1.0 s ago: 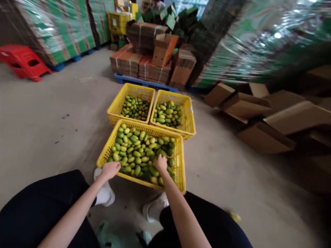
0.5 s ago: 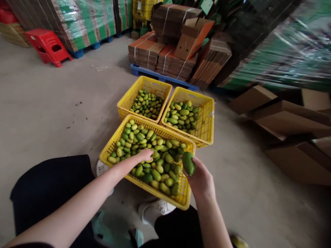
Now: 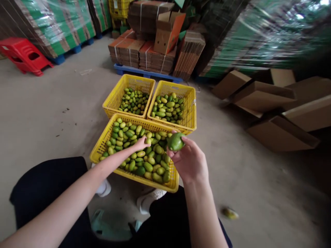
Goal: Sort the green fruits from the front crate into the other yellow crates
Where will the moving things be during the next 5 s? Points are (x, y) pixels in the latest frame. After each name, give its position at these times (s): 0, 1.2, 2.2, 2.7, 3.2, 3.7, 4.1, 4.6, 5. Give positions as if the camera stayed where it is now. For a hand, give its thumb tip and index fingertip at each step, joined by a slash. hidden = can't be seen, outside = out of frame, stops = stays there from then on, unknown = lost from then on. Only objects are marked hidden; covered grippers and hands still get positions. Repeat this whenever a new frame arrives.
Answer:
dark green mango: (176, 142) (153, 130) (156, 128) (155, 129) (152, 131) (152, 135) (154, 133) (157, 135) (153, 131)
pale yellow-green mango: (148, 142) (139, 128) (137, 122) (135, 120) (133, 120) (130, 122) (136, 122) (131, 124) (133, 124)
left hand: (151, 145)/(149, 140) (143, 134)/(141, 121) (140, 128)/(135, 114) (132, 119)/(136, 113) (129, 105)/(136, 110) (130, 107)/(133, 110) (131, 110)/(138, 111) (132, 108)/(135, 115) (133, 111)/(137, 113)
right hand: (180, 136)/(177, 136) (148, 135)/(155, 126) (149, 131)/(162, 126) (158, 131)/(160, 126) (157, 116)/(151, 121) (156, 119)/(154, 125) (161, 118)/(154, 123) (165, 119)/(156, 127) (166, 117)/(153, 123)

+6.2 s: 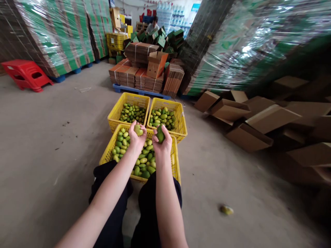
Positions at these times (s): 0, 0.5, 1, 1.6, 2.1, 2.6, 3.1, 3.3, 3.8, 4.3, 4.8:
pale yellow-green mango: (138, 130) (142, 129) (142, 130) (142, 129) (142, 126) (144, 123) (147, 120) (149, 121) (146, 126) stops
left hand: (138, 121)/(138, 121) (139, 120)/(142, 119) (142, 120)/(143, 120) (142, 120)/(144, 121) (137, 122)/(144, 122) (141, 118)/(149, 121) (154, 124)/(147, 115) (156, 126)/(150, 116) (150, 118)/(149, 123) (149, 120)/(148, 121) (145, 118)/(151, 123)
right hand: (161, 125)/(163, 127) (166, 124)/(161, 126) (160, 125)/(157, 127) (161, 127)/(159, 128) (163, 131)/(160, 126) (162, 126)/(158, 125) (158, 133)/(166, 124) (158, 133)/(164, 123) (158, 127)/(160, 129) (162, 125)/(160, 129) (165, 127)/(164, 128)

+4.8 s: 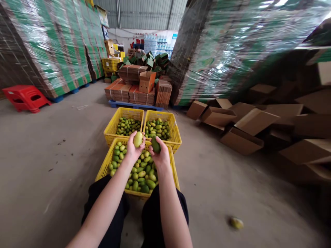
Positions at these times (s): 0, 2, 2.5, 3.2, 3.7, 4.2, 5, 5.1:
dark green mango: (156, 145) (153, 166) hidden hidden hidden hidden hidden hidden
pale yellow-green mango: (138, 139) (124, 148) hidden hidden hidden hidden hidden hidden
left hand: (138, 130)/(143, 133) (124, 144)/(126, 142) unknown
right hand: (156, 136)/(155, 138) (146, 175)/(145, 171) (150, 187)/(150, 181) (152, 192)/(152, 188) (142, 184)/(143, 180) (167, 146)/(165, 147) (173, 147)/(174, 148) (170, 147)/(170, 148)

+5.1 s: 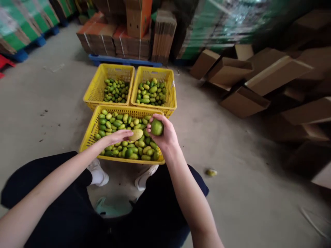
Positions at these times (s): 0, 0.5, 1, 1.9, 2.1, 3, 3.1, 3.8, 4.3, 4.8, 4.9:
bright green mango: (157, 127) (138, 125) (131, 113) (121, 114) (121, 114) (127, 109) (129, 108) (132, 118) (132, 123) (131, 120) (132, 120)
yellow mango: (136, 135) (113, 111) (109, 111) (107, 111) (109, 107) (111, 107) (108, 103) (100, 112) (97, 114) (98, 115) (103, 117)
left hand: (135, 136)/(135, 136) (118, 118)/(116, 107) (114, 116)/(113, 102) (112, 120)/(109, 103) (106, 106)/(110, 105) (109, 115)/(110, 99) (103, 108)/(108, 97) (100, 103)/(107, 103) (97, 101)/(99, 103) (98, 101)/(99, 103) (102, 103)/(102, 106)
right hand: (154, 115)/(156, 117) (138, 126)/(139, 115) (126, 117)/(132, 105) (117, 120)/(122, 108) (117, 114)/(128, 105) (123, 116)/(131, 104) (129, 112)/(133, 103) (135, 103)/(130, 111) (129, 110)/(130, 115) (129, 110)/(131, 113) (130, 108)/(130, 112)

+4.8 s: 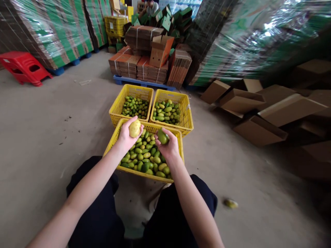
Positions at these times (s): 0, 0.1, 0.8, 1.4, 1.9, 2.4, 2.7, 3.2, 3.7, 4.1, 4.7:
bright green mango: (163, 136) (164, 137) (153, 133) (142, 134) (143, 137) (142, 133) (142, 132) (146, 127) (147, 128) (146, 130) (148, 132)
yellow mango: (135, 128) (137, 130) (143, 136) (164, 131) (160, 144) (159, 139) (160, 136) (160, 131) (164, 133) stops
left hand: (136, 117)/(138, 119) (138, 118)/(139, 121) (146, 127)/(148, 123) (143, 123)/(146, 128) (145, 124)/(146, 134) (140, 127)/(146, 126) (142, 127)/(148, 127) (153, 133)/(150, 121) (153, 135)/(150, 122) (156, 136)/(152, 123) (158, 141)/(154, 126)
right hand: (162, 127)/(163, 130) (163, 126)/(162, 129) (147, 132)/(151, 126) (158, 133)/(163, 126) (149, 144)/(153, 140) (159, 129)/(157, 131) (160, 128)/(157, 131) (153, 134)/(160, 126) (154, 136)/(167, 128) (155, 133)/(166, 126) (155, 132)/(166, 127)

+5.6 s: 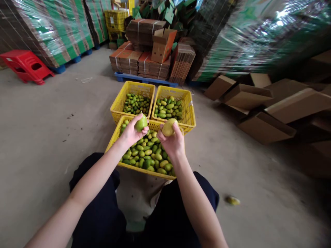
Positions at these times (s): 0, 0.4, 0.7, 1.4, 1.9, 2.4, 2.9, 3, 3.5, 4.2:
bright green mango: (141, 123) (143, 124) (143, 128) (137, 121) (144, 120) (145, 122) (147, 130) (147, 130) (140, 120) (148, 116)
yellow mango: (169, 127) (164, 128) (162, 130) (168, 125) (163, 123) (163, 123) (170, 131) (170, 132) (161, 120) (165, 116)
left hand: (143, 113)/(145, 118) (142, 113)/(149, 116) (145, 116)/(148, 118) (138, 112)/(143, 113) (141, 113)/(143, 107) (144, 114)/(144, 111) (148, 113)/(145, 123) (148, 113)/(146, 122) (139, 117)/(144, 113) (144, 106)/(152, 109)
right hand: (174, 121)/(165, 124) (170, 120)/(164, 122) (168, 121)/(160, 121) (172, 120)/(170, 115) (174, 113)/(170, 112) (171, 113)/(170, 114) (176, 119)/(173, 126) (175, 117)/(173, 125) (165, 117)/(159, 114) (167, 119)/(170, 108)

